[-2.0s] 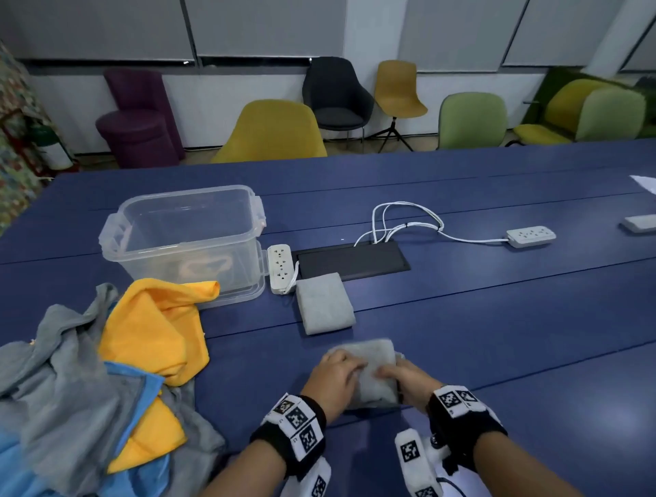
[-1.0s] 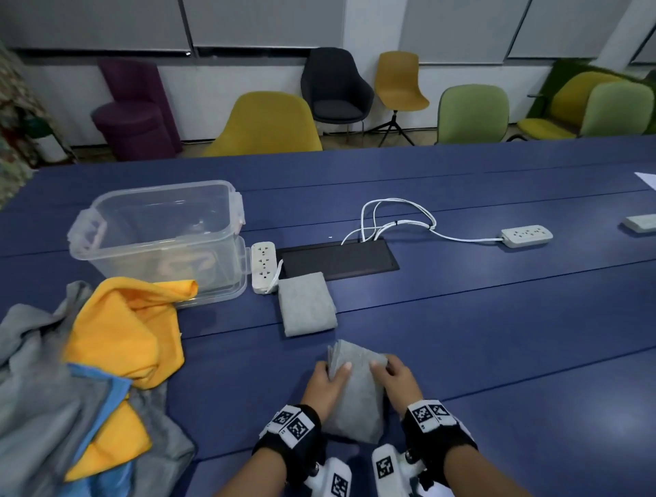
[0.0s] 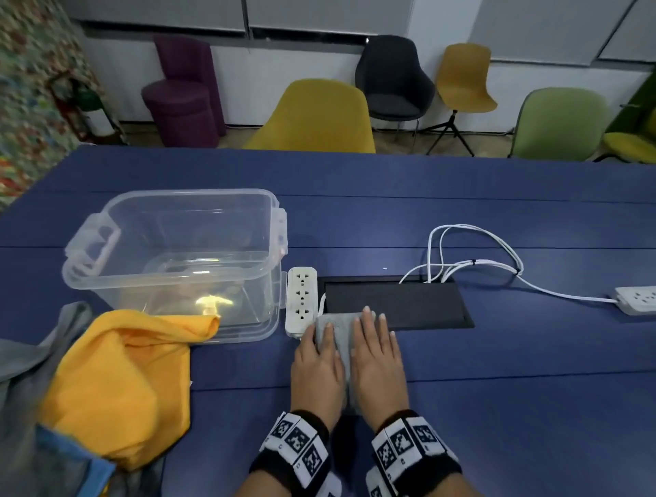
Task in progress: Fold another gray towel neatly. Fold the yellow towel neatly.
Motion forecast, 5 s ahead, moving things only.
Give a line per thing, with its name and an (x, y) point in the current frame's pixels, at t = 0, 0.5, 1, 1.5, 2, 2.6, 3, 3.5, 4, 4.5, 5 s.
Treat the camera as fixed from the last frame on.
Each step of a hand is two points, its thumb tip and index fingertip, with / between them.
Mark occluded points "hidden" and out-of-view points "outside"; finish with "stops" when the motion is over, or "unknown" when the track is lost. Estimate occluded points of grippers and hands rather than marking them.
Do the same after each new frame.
folded gray towel: (343, 354) (335, 379) (355, 399) stops
yellow towel: (121, 381) (121, 381) (140, 381) (144, 440) outside outside outside outside outside outside outside
left hand: (333, 350)/(330, 326) (285, 356)/(276, 327) (91, 376)/(91, 342) (119, 388)/(107, 379) outside (220, 485)/(220, 437) (175, 468)/(181, 448) (60, 445)/(107, 396) unknown
right hand: (355, 354)/(357, 325) (345, 353)/(343, 317) (166, 413)/(156, 382) (200, 352)/(201, 316) outside outside/(357, 461) (395, 464)/(386, 460) (473, 461)/outside unknown

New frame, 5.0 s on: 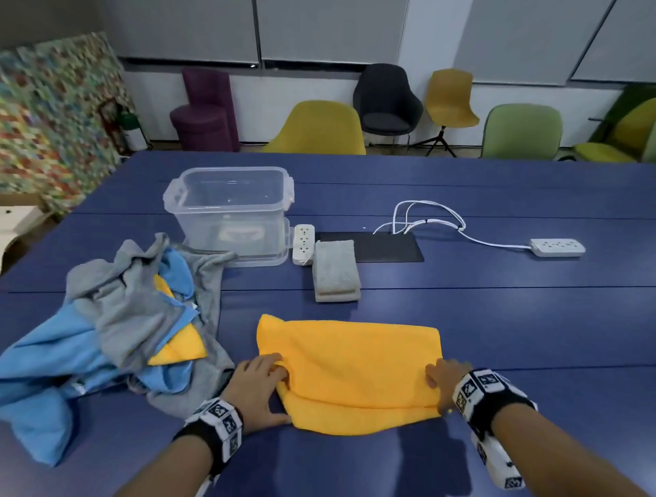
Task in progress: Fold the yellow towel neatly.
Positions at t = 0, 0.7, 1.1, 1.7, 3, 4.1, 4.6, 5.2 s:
yellow towel: (354, 374) (312, 353) (325, 362) (312, 360) (286, 342) (293, 346) (288, 343) (292, 349)
left hand: (290, 422)/(276, 402) (286, 320)/(277, 342) (292, 354)/(287, 349) (282, 340)/(279, 343) (266, 292)/(268, 286) (203, 301)/(212, 303) (200, 303)/(210, 307) (202, 311)/(210, 307)
right hand: (438, 407)/(436, 385) (306, 326)/(312, 339) (315, 337)/(310, 318) (289, 350)/(285, 330) (270, 297)/(274, 297) (352, 361)/(356, 327) (365, 359)/(361, 350) (369, 352)/(376, 362)

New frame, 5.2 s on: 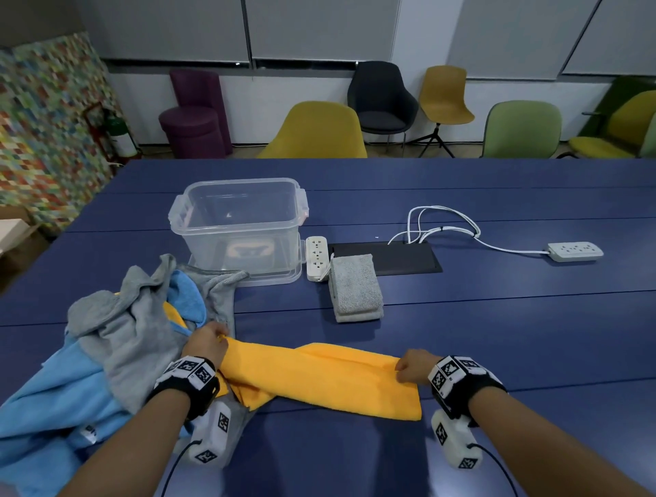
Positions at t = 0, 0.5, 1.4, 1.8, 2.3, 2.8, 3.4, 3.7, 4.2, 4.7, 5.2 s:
yellow towel: (318, 377) (324, 374) (380, 330) (396, 370) (368, 380) (366, 387) (369, 391) (369, 391) (369, 391) (368, 389) (359, 383)
left hand: (218, 340)/(226, 334) (215, 337)/(225, 329) (245, 292)/(252, 285) (250, 325)/(257, 316) (261, 356)/(269, 354) (240, 454)/(256, 426) (266, 414)/(271, 398) (355, 378)/(358, 352) (307, 385)/(300, 360) (274, 372)/(263, 378) (274, 351)/(264, 350)
right hand: (400, 376)/(407, 387) (407, 358)/(402, 357) (509, 285)/(497, 290) (522, 315)/(522, 316) (468, 343)/(457, 335) (476, 386)/(460, 377) (469, 405)/(458, 386) (383, 407)/(381, 394) (431, 390)/(436, 356) (328, 390)/(329, 359) (308, 370)/(318, 348)

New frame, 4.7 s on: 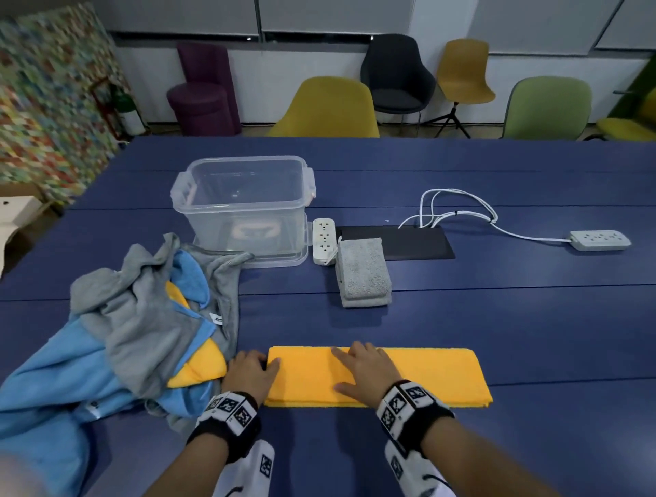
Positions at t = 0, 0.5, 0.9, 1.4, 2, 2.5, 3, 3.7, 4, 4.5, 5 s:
yellow towel: (371, 376) (361, 370) (384, 371) (390, 372) (339, 370) (359, 374) (356, 385) (338, 401) (343, 379) (331, 376) (301, 334)
left hand: (276, 355)/(265, 361) (276, 334)/(265, 333) (351, 357)/(349, 343) (365, 374)/(354, 343) (307, 333)/(290, 350) (348, 352)/(348, 323) (358, 358)/(355, 355) (350, 370)/(329, 381) (336, 359)/(313, 373) (316, 353)/(300, 329) (287, 327)/(282, 313)
right hand: (330, 376)/(333, 344) (310, 355)/(321, 332) (351, 347)/(352, 357) (368, 361)/(380, 352) (317, 340)/(309, 360) (364, 369)/(369, 361) (372, 352)/(371, 344) (355, 373)/(357, 364) (353, 346)/(356, 324) (332, 358)/(346, 356) (306, 338)/(312, 347)

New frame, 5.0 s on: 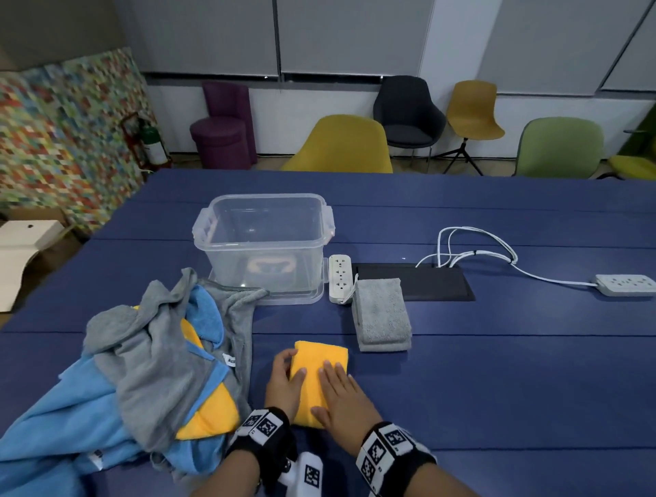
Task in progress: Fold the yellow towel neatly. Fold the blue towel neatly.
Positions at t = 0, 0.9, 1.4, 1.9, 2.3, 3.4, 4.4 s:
yellow towel: (318, 379) (327, 315) (327, 350) stops
blue towel: (205, 316) (201, 295) (208, 274) (203, 337) (265, 321) (326, 371) (378, 404)
left hand: (303, 371)/(298, 355) (212, 321)/(202, 301) (194, 235)/(222, 226) (199, 421)/(185, 377) (180, 373)/(168, 355) (227, 233)/(263, 237) (234, 230)/(238, 220)
right hand: (324, 385)/(328, 393) (294, 321)/(314, 325) (271, 286)/(268, 248) (271, 308)/(263, 304) (323, 221)/(314, 208) (436, 316)/(436, 331) (443, 345)/(438, 345)

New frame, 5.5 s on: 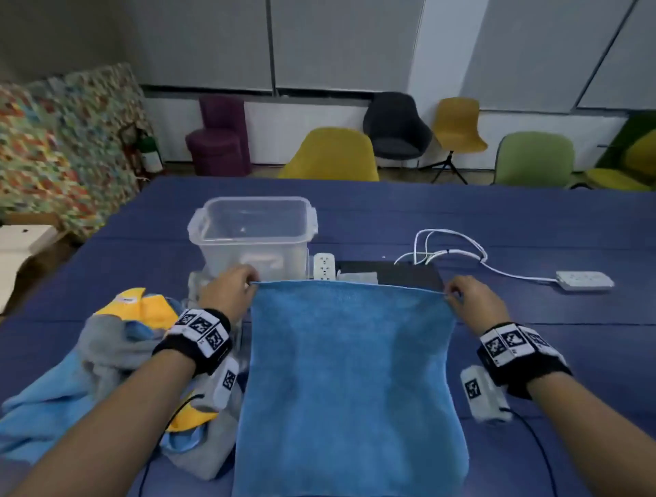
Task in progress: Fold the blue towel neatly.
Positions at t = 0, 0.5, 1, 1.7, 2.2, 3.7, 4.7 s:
blue towel: (348, 387) (357, 425) (361, 430) (379, 425) (378, 409) (332, 355) (346, 357)
left hand: (253, 286)/(256, 283) (238, 446)/(247, 444) outside/(246, 488) (279, 419)/(277, 415) (288, 417)/(289, 407) (218, 329)/(226, 326) (247, 314)/(249, 311)
right hand: (451, 299)/(448, 300) (468, 456)/(465, 454) (467, 481)/(464, 465) (305, 435)/(298, 422) (316, 414)/(298, 413) (407, 331)/(429, 340) (457, 317)/(446, 313)

